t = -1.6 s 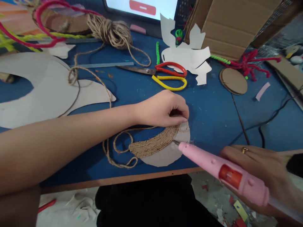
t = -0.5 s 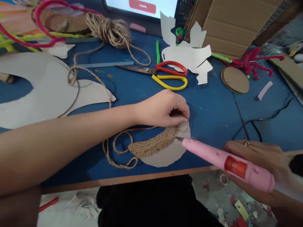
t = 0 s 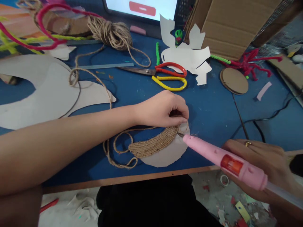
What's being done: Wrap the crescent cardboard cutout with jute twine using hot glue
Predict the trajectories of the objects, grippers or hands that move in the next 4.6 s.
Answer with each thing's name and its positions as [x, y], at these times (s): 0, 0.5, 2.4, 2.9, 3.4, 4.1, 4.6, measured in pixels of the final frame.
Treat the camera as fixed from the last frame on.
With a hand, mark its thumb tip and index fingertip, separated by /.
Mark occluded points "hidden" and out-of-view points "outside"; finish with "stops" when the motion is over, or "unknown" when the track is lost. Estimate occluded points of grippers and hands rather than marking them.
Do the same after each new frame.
pink hot glue gun: [225, 161] [221, 174] [228, 154] [231, 121] [233, 102] stops
twine-covered cardboard crescent: [164, 145] [163, 145] [163, 145] [164, 145] [173, 149] [173, 142] [172, 140]
loose jute twine strand: [118, 148] [118, 149] [118, 149] [117, 149] [121, 154] [121, 135] [120, 133]
left hand: [183, 119]/[186, 124] [182, 119]/[185, 124] [184, 120]/[185, 124] [185, 121]/[186, 124] [193, 128]/[195, 131] [168, 164]/[171, 157] [161, 161]/[166, 159]
right hand: [221, 158]/[233, 162] [218, 171]/[223, 170] [224, 158]/[234, 165] unknown

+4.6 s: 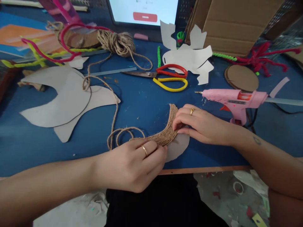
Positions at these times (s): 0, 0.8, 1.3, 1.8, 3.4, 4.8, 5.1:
left hand: [159, 158]/[165, 157] [157, 160]/[158, 160] [153, 161]/[154, 159] unknown
right hand: [177, 131]/[177, 131] [174, 138]/[176, 131] [171, 142]/[176, 131] [167, 145]/[175, 131] [172, 133]/[176, 131] [182, 125]/[178, 130] [195, 119]/[188, 125]

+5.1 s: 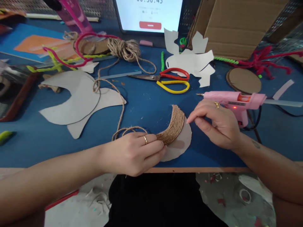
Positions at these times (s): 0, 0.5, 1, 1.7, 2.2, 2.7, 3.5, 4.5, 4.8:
pink hot glue gun: [237, 102] [237, 102] [237, 102] [237, 102] [235, 102] [233, 117] [228, 148] [229, 148] [229, 163]
twine-covered cardboard crescent: [176, 134] [183, 124] [180, 123] [180, 124] [183, 122] stops
loose jute twine strand: [125, 129] [129, 126] [132, 112] [132, 143] [132, 146] [134, 143] stops
left hand: [158, 154]/[165, 151] [177, 137]/[174, 139] [166, 141]/[174, 138] [169, 126]/[179, 124] [172, 124]/[184, 122] [180, 125]/[185, 120] [180, 122]/[185, 120] [179, 125]/[184, 121] [180, 133]/[185, 121]
right hand: [196, 119]/[189, 124] [188, 143]/[190, 137] [192, 134]/[191, 134] [230, 153]/[240, 155] [222, 115]/[220, 107] unknown

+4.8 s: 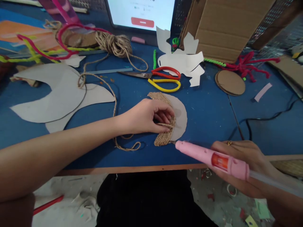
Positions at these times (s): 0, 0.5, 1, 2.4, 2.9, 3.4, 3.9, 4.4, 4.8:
pink hot glue gun: [213, 159] [213, 161] hidden [220, 163] [232, 101] [229, 102] stops
twine-covered cardboard crescent: [175, 119] [175, 119] [175, 119] [175, 119] [175, 119] [175, 120] [173, 115] [168, 115] [169, 116]
loose jute twine strand: [121, 143] [121, 144] [121, 144] [121, 144] [121, 143] [121, 144] [116, 124] [119, 127] [120, 127]
left hand: [169, 131]/[174, 120] [169, 131]/[174, 120] [169, 131]/[174, 119] [170, 131]/[174, 120] [170, 130]/[175, 119] [170, 131]/[172, 124] [169, 137]/[167, 138] [155, 144]/[162, 143] [149, 145]/[156, 145]

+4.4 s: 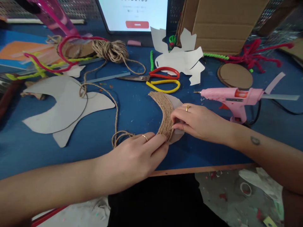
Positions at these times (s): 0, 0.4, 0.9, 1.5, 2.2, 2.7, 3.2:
left hand: [156, 150]/[164, 147] [150, 151]/[158, 150] [156, 151]/[155, 150] [150, 149]/[153, 149] [145, 151]/[154, 151] [147, 153]/[164, 147] [149, 158]/[161, 150]
right hand: [172, 125]/[176, 124] [172, 125]/[175, 121] [174, 129]/[172, 119] [171, 133]/[172, 118] [170, 136]/[172, 118] [168, 139]/[171, 118] [167, 140]/[171, 118]

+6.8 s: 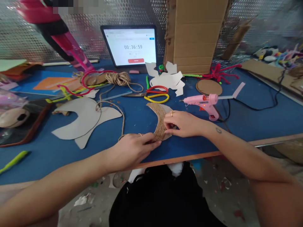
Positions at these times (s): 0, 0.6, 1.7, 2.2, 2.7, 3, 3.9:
twine-covered cardboard crescent: [161, 120] [162, 122] [165, 122] [163, 124] [159, 125] [158, 126] [175, 119]
scissors with red and yellow handles: [145, 95] [145, 95] [145, 95] [146, 94] [145, 88] [186, 81] [211, 144]
loose jute twine strand: [122, 134] [123, 127] [123, 124] [121, 122] [118, 120] [116, 121] [127, 144]
left hand: [152, 147]/[161, 144] [150, 142]/[150, 146] [147, 145]/[150, 146] [144, 142]/[147, 141] [137, 141]/[138, 145] [139, 138]/[144, 140] [180, 107]/[182, 106]
right hand: [165, 132]/[171, 130] [169, 129]/[175, 130] [208, 134]/[204, 137] [156, 94]/[159, 94] [157, 92]/[161, 90] [185, 113]/[178, 103] [207, 164]/[215, 141]

